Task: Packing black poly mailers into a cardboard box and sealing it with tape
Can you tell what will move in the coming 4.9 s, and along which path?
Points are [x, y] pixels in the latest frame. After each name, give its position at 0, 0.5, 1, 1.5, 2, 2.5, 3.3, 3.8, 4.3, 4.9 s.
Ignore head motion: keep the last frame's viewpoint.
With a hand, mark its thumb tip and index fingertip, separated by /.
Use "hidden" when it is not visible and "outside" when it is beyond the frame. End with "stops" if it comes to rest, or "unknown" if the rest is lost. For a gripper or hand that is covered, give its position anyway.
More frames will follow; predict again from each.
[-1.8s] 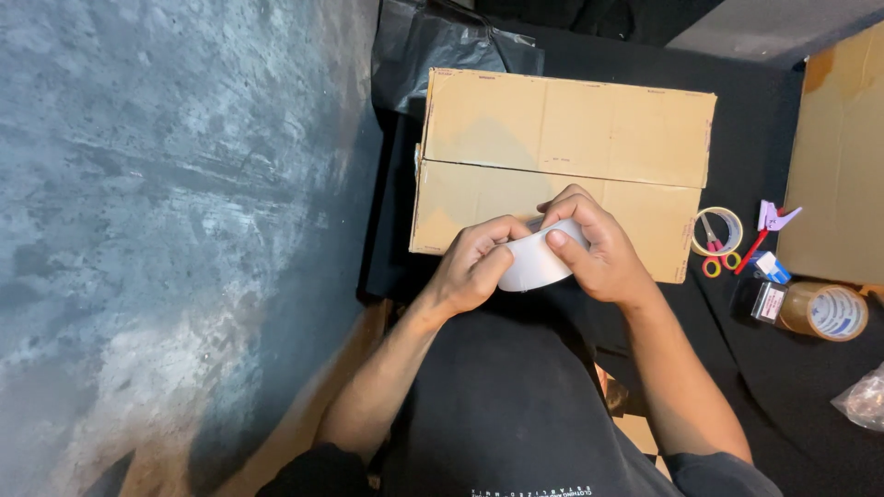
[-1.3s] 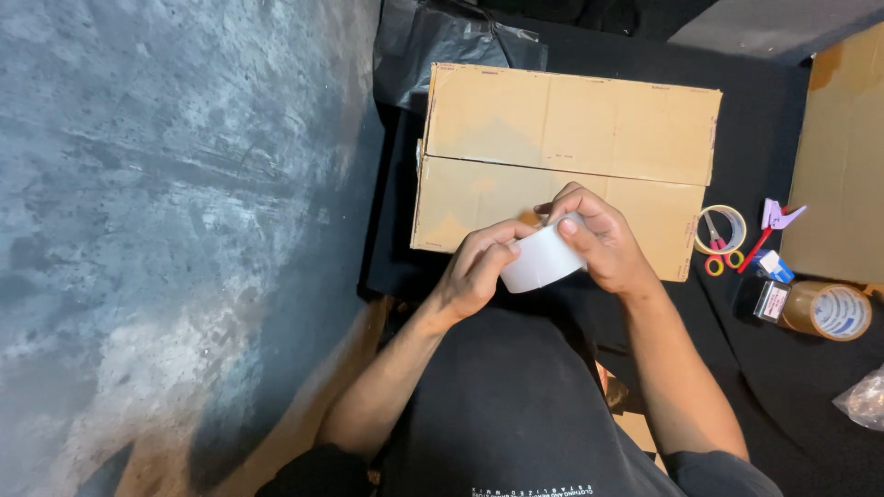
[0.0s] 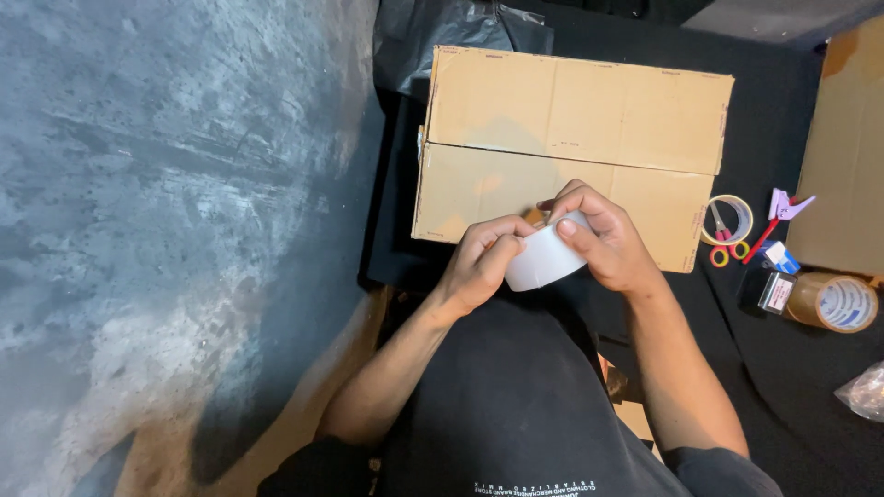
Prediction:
left hand: [519, 242]/[537, 252] [515, 250]/[543, 252] [510, 252]/[547, 247] [518, 258]/[538, 250] [516, 258]/[540, 248] [523, 255]/[538, 247] [525, 258]/[535, 246] stops

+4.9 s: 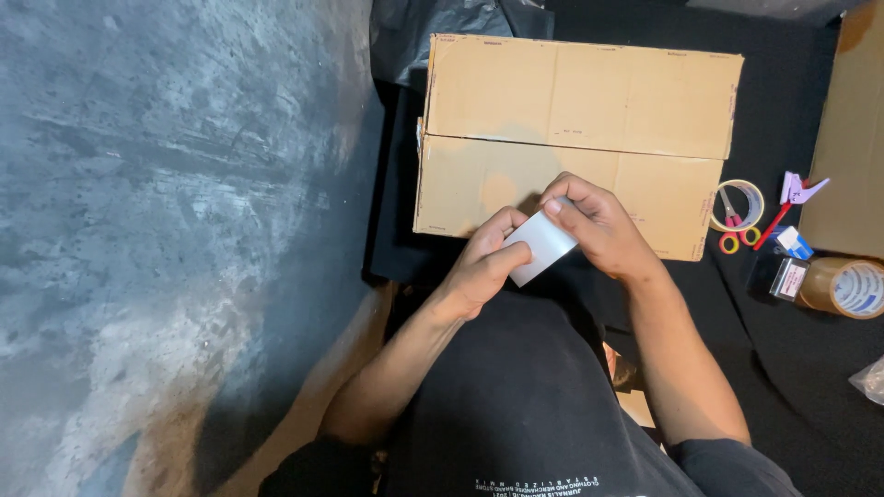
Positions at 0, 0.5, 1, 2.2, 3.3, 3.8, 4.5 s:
clear packing tape roll: [540, 244] [541, 242] [539, 244] [608, 169] [609, 176] stops
left hand: [527, 256]/[534, 239] [521, 260]/[534, 236] [523, 254]/[533, 238] [555, 181]/[545, 167] [572, 197]/[554, 156] [558, 186]/[553, 182] [555, 183]/[549, 179]
right hand: [550, 208]/[542, 212] [549, 205]/[542, 210] [546, 209]/[542, 211] [603, 178]/[622, 169] [631, 175]/[637, 168] [619, 186]/[629, 181] [608, 183]/[620, 178]

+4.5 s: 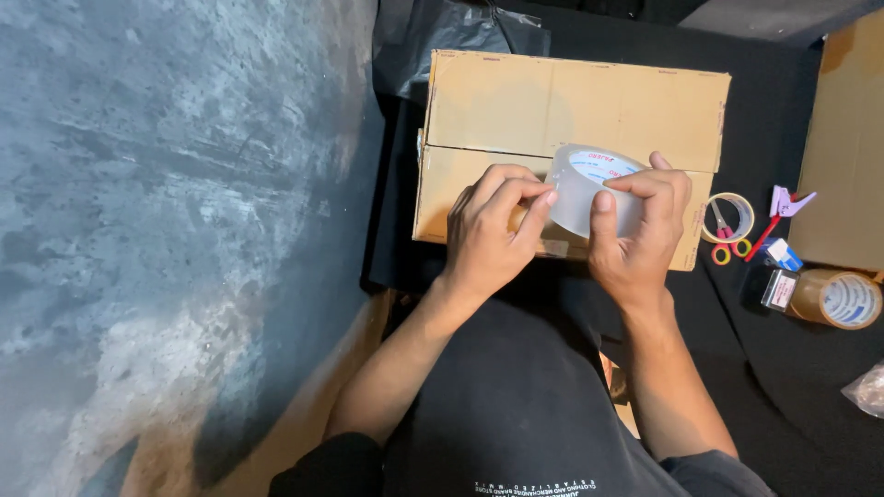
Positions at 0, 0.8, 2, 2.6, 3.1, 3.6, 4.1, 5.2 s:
clear packing tape roll: [598, 191] [594, 193] [592, 194] [578, 197] [606, 210] [632, 212] [596, 202] [590, 176]
left hand: [551, 193]/[545, 189] [554, 192]/[548, 159] [547, 188]/[544, 177] [527, 205]/[525, 200] [497, 181]/[506, 187] [490, 191]/[515, 169] [562, 224]/[568, 198] [567, 230]/[556, 198]
right hand: [601, 193]/[613, 188] [618, 187]/[622, 185] [582, 201]/[600, 192] [552, 215]/[568, 202] [675, 197]/[653, 194] [715, 181]/[670, 193] [686, 150]/[656, 140] [607, 213]/[612, 199]

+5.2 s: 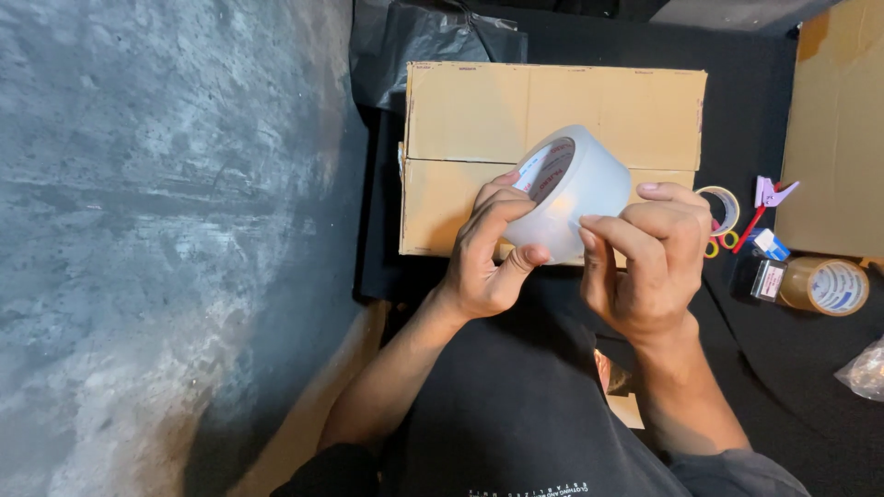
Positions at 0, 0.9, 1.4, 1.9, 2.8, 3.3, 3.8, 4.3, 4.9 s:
clear packing tape roll: [569, 191] [571, 184] [587, 200] [574, 201] [560, 198] stops
left hand: [549, 247]/[537, 213] [549, 239]/[537, 212] [554, 259]/[555, 224] [537, 200]/[565, 192] [529, 207]/[544, 204] [527, 215]/[548, 196] [530, 214]/[544, 202] [526, 216]/[543, 200] [539, 205]/[557, 187]
right hand: [587, 228]/[592, 213] [570, 242]/[574, 220] [681, 160]/[610, 105] [646, 152]/[578, 140] [621, 156]/[578, 138] [620, 151]/[571, 144] [616, 151]/[568, 143] [614, 147]/[566, 141] [615, 140]/[552, 143]

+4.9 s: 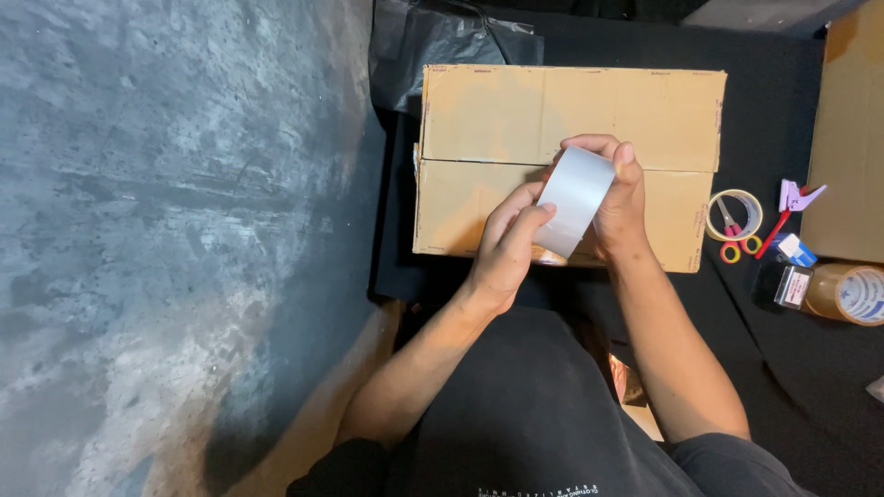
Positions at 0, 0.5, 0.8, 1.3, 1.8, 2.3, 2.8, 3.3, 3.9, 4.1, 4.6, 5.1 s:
clear packing tape roll: [570, 202] [567, 203] [567, 204] [536, 163] [507, 157] [513, 155] [527, 167] [524, 177] [548, 207] [540, 217] [544, 201] [524, 194]
left hand: [549, 205]/[567, 187] [540, 219]/[559, 200] [536, 223]/[555, 201] [516, 206]/[536, 164] [530, 226]/[524, 172] [508, 211]/[510, 159] [497, 198]/[523, 156] [500, 191]/[528, 147] [471, 171]/[557, 165] [476, 166]/[561, 181] [548, 236]/[552, 193] [540, 212]/[538, 165]
right hand: [626, 141]/[564, 145] [620, 147]/[567, 146] [617, 148]/[562, 147] [556, 201]/[552, 179] [550, 187]/[551, 187] [560, 193]/[559, 190] [540, 199]/[535, 177] [549, 189]/[551, 188] [534, 225]/[548, 148] [540, 207]/[545, 191] [565, 172]/[572, 166] [568, 168]/[574, 170]

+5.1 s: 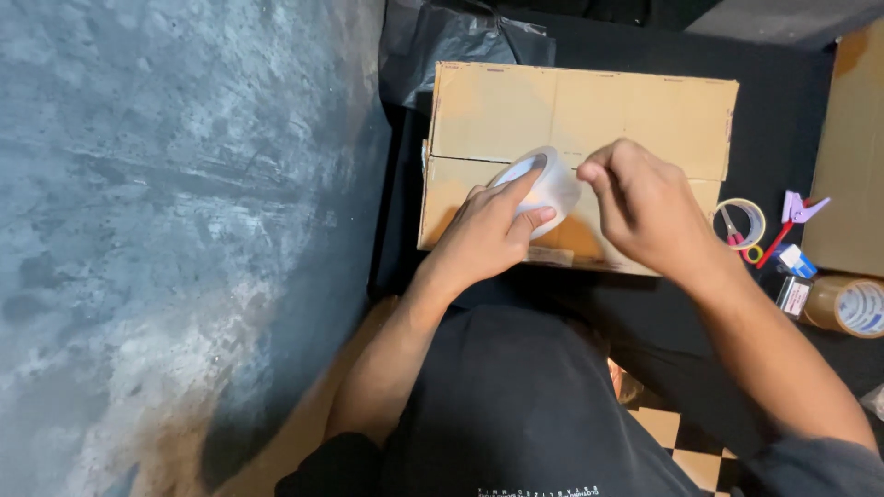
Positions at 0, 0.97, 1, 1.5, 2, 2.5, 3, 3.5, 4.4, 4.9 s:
clear packing tape roll: [535, 193] [536, 226] [532, 226] [544, 225] [526, 225] [507, 241] [486, 230] [570, 195] [626, 181] [618, 181]
left hand: [550, 212]/[550, 165] [550, 220]/[541, 209] [549, 219]/[536, 211] [546, 247]/[548, 198] [527, 246]/[524, 228] [520, 253]/[506, 249] [509, 235]/[487, 231] [611, 198]/[580, 188] [692, 174]/[643, 176] [697, 171]/[646, 174]
right hand: [580, 169]/[586, 171] [560, 166]/[588, 190] [562, 165]/[589, 189] [580, 161]/[619, 194] [683, 87]/[723, 143] [657, 97]/[705, 143] [744, 58]/[750, 122] [841, 125]/[843, 163] [770, 166]/[769, 198] [721, 169]/[720, 198]

